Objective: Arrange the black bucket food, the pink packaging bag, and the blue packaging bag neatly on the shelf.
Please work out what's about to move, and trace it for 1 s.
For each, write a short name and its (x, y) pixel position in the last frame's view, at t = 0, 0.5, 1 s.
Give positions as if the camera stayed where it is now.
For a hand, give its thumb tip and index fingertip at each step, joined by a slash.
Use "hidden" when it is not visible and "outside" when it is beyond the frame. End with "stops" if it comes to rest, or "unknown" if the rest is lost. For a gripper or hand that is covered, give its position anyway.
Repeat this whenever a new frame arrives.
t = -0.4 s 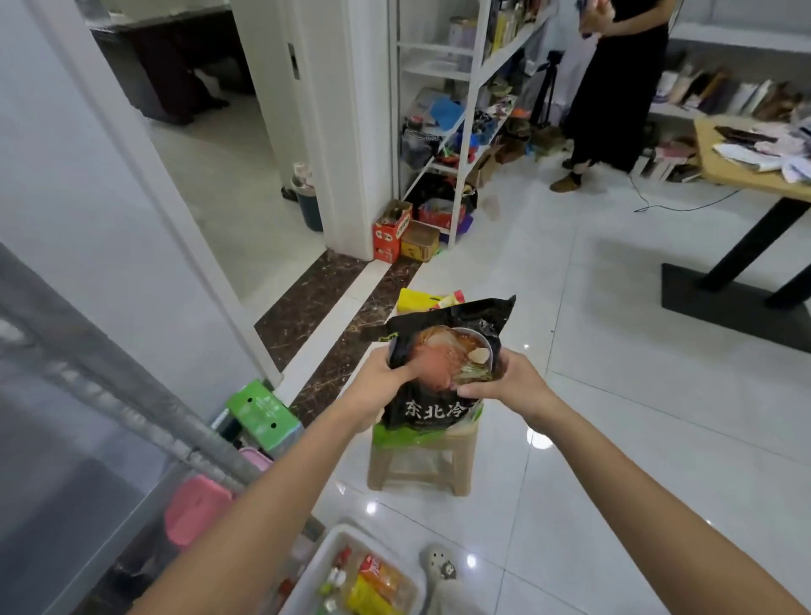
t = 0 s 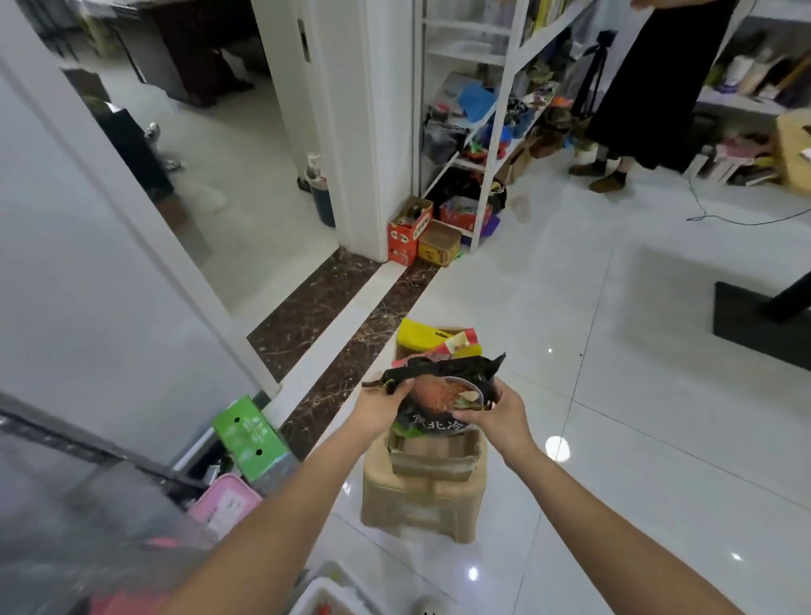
black cold noodle packet: (437, 401) (432, 411) (427, 423)
left hand: (410, 378)/(408, 386) (409, 388)/(394, 386) (407, 400)/(382, 372)
right hand: (453, 419)/(466, 386) (438, 425)/(453, 403) (434, 440)/(451, 423)

